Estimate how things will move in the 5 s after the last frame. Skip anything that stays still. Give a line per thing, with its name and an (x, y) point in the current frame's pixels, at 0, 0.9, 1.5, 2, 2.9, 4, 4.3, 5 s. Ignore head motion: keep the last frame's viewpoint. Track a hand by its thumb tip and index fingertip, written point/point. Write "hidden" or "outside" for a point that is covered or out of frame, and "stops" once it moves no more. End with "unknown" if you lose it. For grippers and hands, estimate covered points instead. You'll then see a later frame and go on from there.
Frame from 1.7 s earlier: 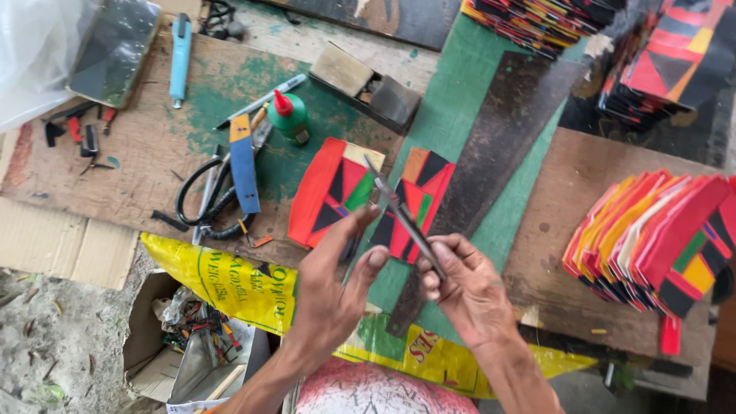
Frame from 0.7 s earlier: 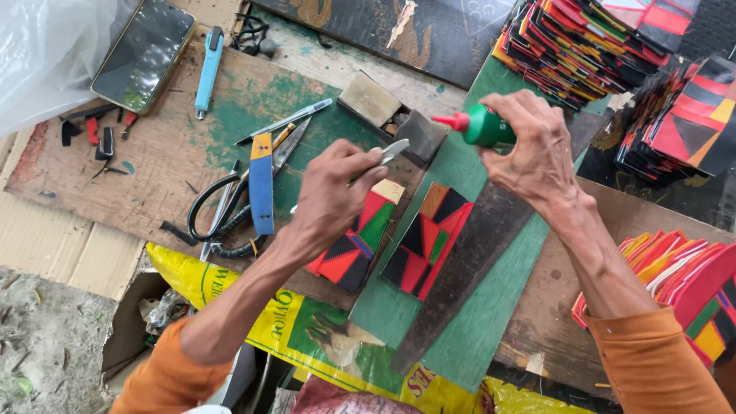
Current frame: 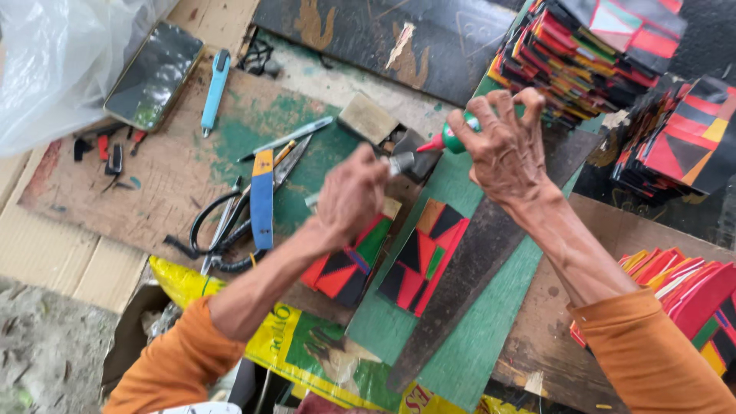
silver metal utility knife: (370, 177) (370, 172) (377, 184) (369, 168) (387, 181) (377, 180) (372, 156) (386, 175)
green bottle with red nozzle: (462, 132) (466, 122) (441, 103) (432, 101) stops
left hand: (386, 174)/(386, 172) (389, 175)/(388, 173) (394, 180)/(395, 176) (389, 179)/(387, 176) (396, 177)/(395, 175) (396, 158)/(392, 166) (393, 165)/(393, 160) (394, 170)/(397, 169)
right hand: (479, 139)/(456, 119) (482, 129)/(459, 108) (426, 117)/(449, 88) (426, 188)/(452, 135) (424, 183)/(446, 152) stops

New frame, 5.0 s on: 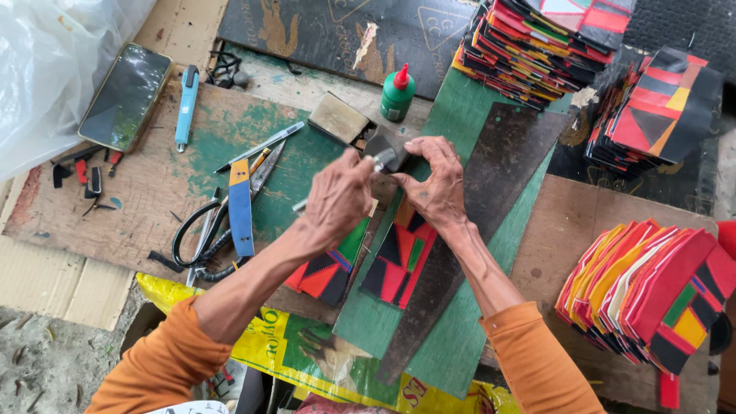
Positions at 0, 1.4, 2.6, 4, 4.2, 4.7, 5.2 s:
silver metal utility knife: (354, 175) (292, 231) (255, 357) (339, 375) (325, 386) (348, 371) (342, 361)
dark rusty saw blade: (481, 207) (481, 207) (481, 207) (481, 207) (481, 207) (464, 218) (465, 213)
left hand: (361, 169)/(365, 167) (289, 231)/(292, 249) (258, 348)/(265, 358) (336, 371)/(351, 345) (342, 399)/(355, 375) (365, 365)/(358, 363) (374, 359)/(370, 373)
right hand: (391, 177)/(410, 148) (392, 193)/(406, 157) (353, 339)/(351, 332) outside outside (432, 268)/(445, 243) (424, 263)/(438, 237)

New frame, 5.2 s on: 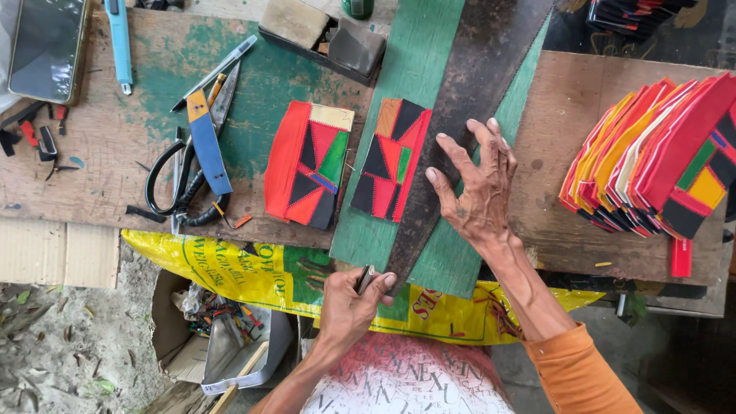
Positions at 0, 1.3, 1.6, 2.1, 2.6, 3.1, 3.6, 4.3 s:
silver metal utility knife: (362, 282) (360, 285) (361, 284) (361, 284) (298, 297) (350, 269) (345, 276) (394, 178)
left hand: (392, 275)/(391, 286) (392, 279)/(391, 288) (392, 280)/(391, 289) (390, 280)/(388, 289) (333, 271)/(346, 254) (376, 247)/(371, 235) (377, 240)/(372, 229) (420, 146)/(416, 138)
right hand: (429, 172)/(441, 140) (429, 176)/(439, 144) (429, 177)/(438, 144) (416, 209)/(433, 146) (413, 217)/(433, 144) (414, 214)/(433, 143) (416, 212)/(432, 140) (422, 213)/(435, 138)

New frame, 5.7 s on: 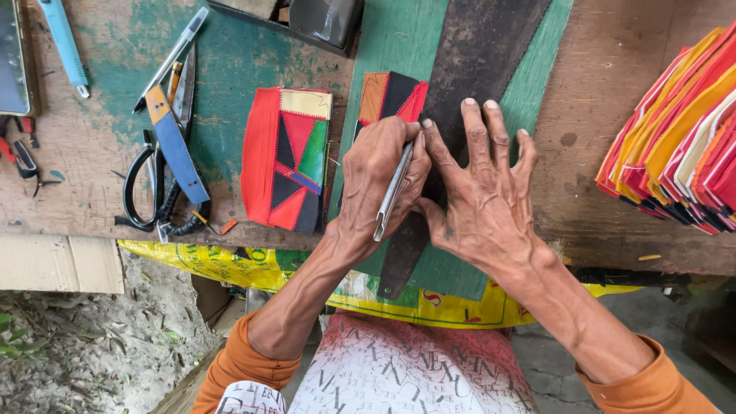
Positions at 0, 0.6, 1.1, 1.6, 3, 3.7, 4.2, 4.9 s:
silver metal utility knife: (394, 187) (375, 265) (360, 271) (374, 178) (391, 190) (374, 268) (355, 276) (381, 183)
left hand: (423, 140)/(410, 137) (398, 223)/(393, 207) (389, 222)/(380, 210) (405, 138)/(398, 122) (421, 139)/(410, 139) (397, 224)/(391, 217) (388, 215)/(382, 211) (411, 141)/(402, 130)

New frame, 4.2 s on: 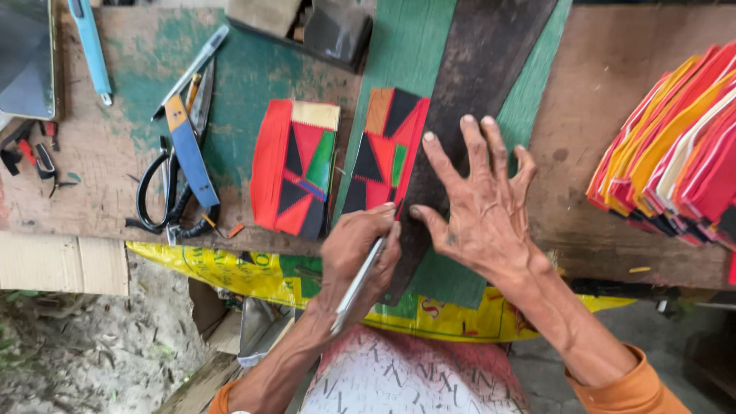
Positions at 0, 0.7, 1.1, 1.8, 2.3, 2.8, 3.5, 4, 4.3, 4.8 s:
silver metal utility knife: (363, 274) (390, 188) (407, 194) (386, 243) (373, 299) (368, 286) (371, 281) stops
left hand: (396, 218)/(391, 213) (420, 151)/(412, 140) (429, 153)/(420, 154) (409, 212)/(402, 200) (380, 299)/(376, 285) (396, 291)/(399, 292) (402, 284)/(405, 287) stops
right hand: (420, 210)/(431, 133) (425, 211)/(431, 132) (430, 212)/(431, 133) (425, 209)/(431, 138) (433, 187)/(438, 138) (433, 181)/(448, 143) (440, 177)/(445, 135) stops

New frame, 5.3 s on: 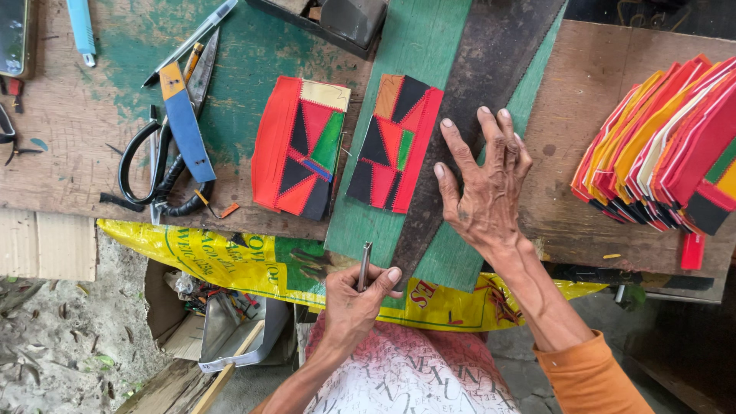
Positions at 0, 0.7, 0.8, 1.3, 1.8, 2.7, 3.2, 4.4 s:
silver metal utility knife: (363, 269) (333, 272) (345, 286) (357, 297) (355, 196) (405, 164) (417, 172) (383, 240)
left hand: (395, 274)/(394, 281) (366, 260)/(361, 233) (378, 259)/(370, 235) (377, 262)/(368, 250) (394, 164)/(390, 150) (433, 131)/(426, 122) (444, 136)/(430, 134) (414, 201)/(412, 191)
right hand: (438, 169)/(446, 124) (421, 205)/(447, 122) (421, 205)/(447, 121) (421, 202)/(443, 118) (424, 200)/(443, 118) (429, 199)/(445, 116) (431, 195)/(444, 115) (427, 201)/(443, 124)

